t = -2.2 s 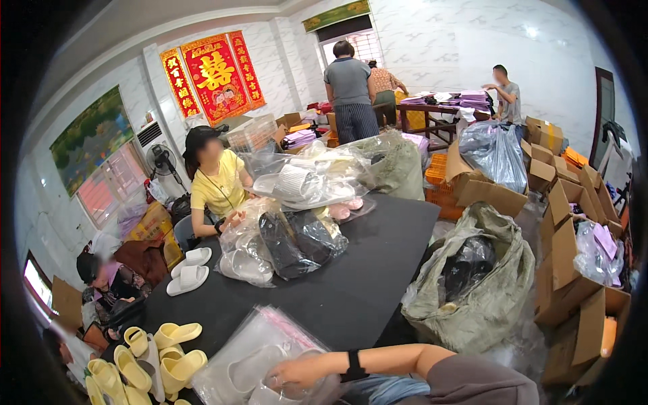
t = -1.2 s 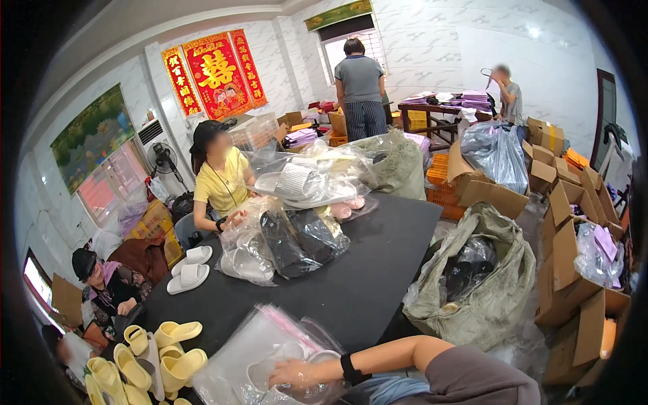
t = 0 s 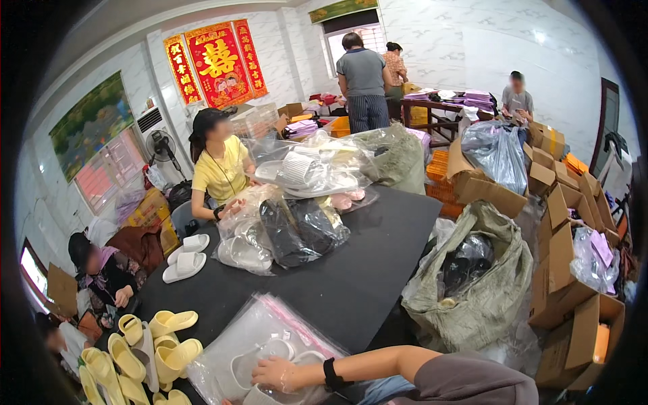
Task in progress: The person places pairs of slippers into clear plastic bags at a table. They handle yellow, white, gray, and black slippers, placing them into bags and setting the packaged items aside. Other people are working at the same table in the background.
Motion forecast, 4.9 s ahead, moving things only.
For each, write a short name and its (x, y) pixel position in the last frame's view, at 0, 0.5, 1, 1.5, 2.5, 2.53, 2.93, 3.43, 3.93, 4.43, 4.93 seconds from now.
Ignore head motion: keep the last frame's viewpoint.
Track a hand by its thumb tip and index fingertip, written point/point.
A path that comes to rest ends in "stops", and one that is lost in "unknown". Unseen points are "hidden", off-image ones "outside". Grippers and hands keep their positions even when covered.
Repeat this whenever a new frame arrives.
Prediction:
pair of light gray slippers: (275, 373) (288, 368) (279, 369) (329, 339) (271, 381) (279, 372) (309, 315) outside (324, 324) (247, 369) (251, 366)
left hand: outside/(228, 401) outside/(232, 402) outside/(233, 400) outside/(237, 399) outside/(238, 399) (271, 404)/(237, 398) (268, 402)/(235, 397) outside/(239, 400) (268, 400)/(236, 397) outside/(238, 399) (252, 401)/(240, 392)
right hand: (266, 387)/(256, 383) (284, 377)/(270, 374) (276, 381)/(261, 380) (327, 337)/(312, 337) (298, 379)/(281, 370) (305, 369)/(288, 359) (330, 304)/(324, 288) outside/(248, 401) (332, 307)/(330, 298) (267, 368)/(256, 344) (309, 355)/(301, 343)

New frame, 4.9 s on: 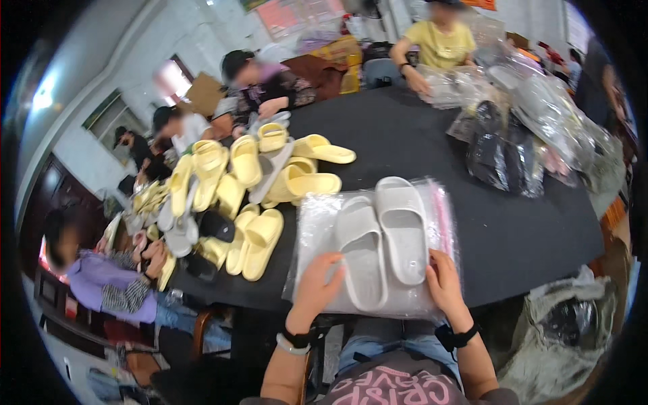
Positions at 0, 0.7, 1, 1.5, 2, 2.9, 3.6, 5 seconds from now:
pair of light gray slippers: (382, 241) (332, 223) (238, 212) (236, 210) (230, 214) stops
pair of black slippers: (503, 150) (503, 150) (503, 150) (503, 150) (503, 150) (503, 150) (500, 149) (371, 252)
clear plastic bag: (504, 152) (504, 152) (504, 152) (504, 152) (504, 152) (504, 152) (502, 151) (376, 255)
left hand: (344, 271)/(340, 255) (341, 235)/(333, 217) (249, 213)/(241, 202) (239, 235)/(235, 226) (315, 275)/(297, 259) (366, 282)/(355, 258) (372, 281)/(360, 257) (373, 292)/(361, 270)
right hand: (429, 269)/(432, 252) (422, 276)/(420, 264) (421, 277)/(420, 263) (426, 278)/(423, 264) (455, 262)/(465, 241) (520, 290)/(536, 268) (509, 159)/(513, 144) (436, 275)/(451, 247)

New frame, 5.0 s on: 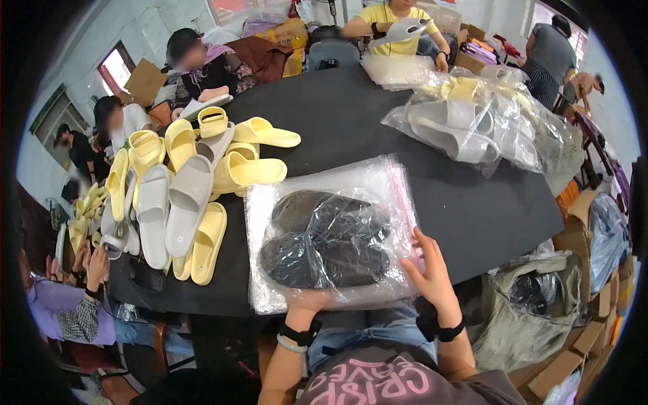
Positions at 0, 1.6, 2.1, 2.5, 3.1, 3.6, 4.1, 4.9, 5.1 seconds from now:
pair of black slippers: (326, 240) (320, 226) (321, 233) (321, 237) (343, 236) (449, 219) (283, 285) (323, 248) (345, 240)
clear plastic bag: (334, 243) (336, 232) (339, 238) (339, 242) (340, 243) (339, 239) (340, 229) stops
left hand: (333, 282)/(316, 260) (266, 251)/(262, 237) (278, 261)/(269, 245) (281, 266)/(272, 247) (284, 265)/(273, 246) (296, 268)/(269, 249) (295, 278)/(269, 258) (271, 268)/(259, 251) (282, 274)/(265, 252)
right hand: (401, 261)/(416, 231) (438, 185)/(417, 171) (428, 245)/(404, 247) (361, 258)/(345, 249) (360, 248)/(344, 241) (464, 235)/(461, 226) (326, 308)/(318, 289) (321, 266)/(314, 248) (335, 256)/(329, 237)

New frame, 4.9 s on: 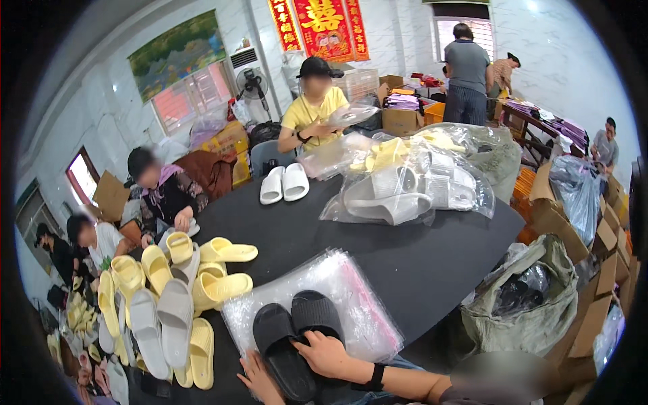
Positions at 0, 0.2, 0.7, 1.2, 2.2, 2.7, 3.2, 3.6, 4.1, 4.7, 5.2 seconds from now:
pair of black slippers: (300, 339) (316, 327) (324, 325) (327, 312) (138, 297) (148, 301) stops
pair of light gray ribbed slippers: (387, 196) (387, 196) (387, 196) (387, 196) (387, 196) (387, 196) (387, 196) (387, 196) (394, 193) (391, 214) (334, 318)
clear plastic bag: (380, 197) (380, 197) (380, 197) (380, 197) (380, 197) (380, 197) (380, 197) (380, 197) (387, 193) (391, 224) (315, 342)
left hand: (266, 365)/(251, 352) (277, 368)/(256, 353) (309, 364)/(298, 346) (314, 347)/(308, 333) (140, 298)/(134, 291) (206, 331)/(193, 316) (261, 331)/(243, 314) (322, 362)/(307, 339) (338, 358)/(322, 339) (337, 358)/(321, 339) (341, 373)/(333, 362)
right hand: (305, 353)/(294, 340) (314, 342)/(304, 328) (341, 355)/(338, 327) (342, 358)/(339, 329) (355, 353)/(345, 342) (355, 364)/(344, 344) (366, 365)/(360, 340) (369, 361)/(360, 337) (428, 204)/(438, 177) (402, 243)/(394, 244) (333, 392)/(297, 377)

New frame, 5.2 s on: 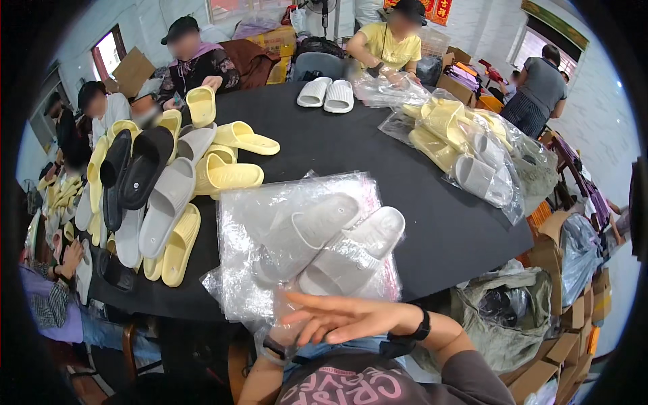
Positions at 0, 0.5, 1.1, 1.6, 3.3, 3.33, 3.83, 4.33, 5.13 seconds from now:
pair of light gray ribbed slippers: (332, 246) (326, 247) (338, 247) (339, 250) (408, 223) (423, 221) (330, 271) (344, 267) (344, 269)
clear plastic bag: (304, 265) (297, 273) (306, 253) (307, 254) (311, 252) (313, 251) (300, 250) stops
left hand: (320, 308)/(315, 293) (319, 301)/(311, 273) (271, 293)/(259, 271) (257, 299)/(242, 280) (243, 293)/(235, 266) (244, 293)/(237, 266) (231, 285)/(227, 266) (226, 287)/(216, 267) (356, 284)/(337, 255)
right hand: (332, 334)/(290, 304) (370, 258)/(365, 246) (371, 268)/(374, 248) (402, 219)/(383, 196) (427, 228)/(424, 216) (438, 225)/(437, 211) (344, 301)/(341, 281) (327, 269)/(334, 253) (383, 256)/(379, 238)

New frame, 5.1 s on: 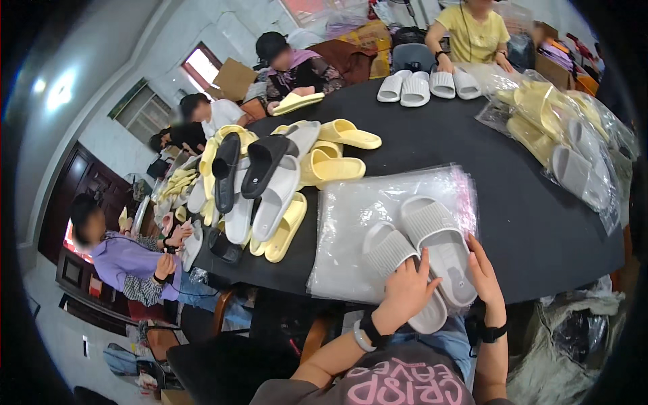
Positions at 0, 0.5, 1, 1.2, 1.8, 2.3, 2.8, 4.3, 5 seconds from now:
pair of light gray ribbed slippers: (423, 261) (325, 257) (224, 176) (220, 142) (223, 172) (216, 177) (223, 177) stops
left hand: (438, 280)/(425, 248) (330, 275)/(322, 266) (224, 173)/(219, 168) (215, 147)/(209, 139) (277, 184)/(249, 163) (262, 184)/(249, 183) (267, 195)/(254, 176) (386, 282)/(382, 251) (388, 282)/(384, 254)
right hand: (469, 254)/(470, 235) (478, 250)/(471, 236) (477, 250)/(473, 238) (473, 248)/(469, 236) (468, 255)/(468, 241) (467, 257)/(468, 242) (460, 269)/(464, 247) (443, 281)/(442, 253) (563, 180)/(569, 180)

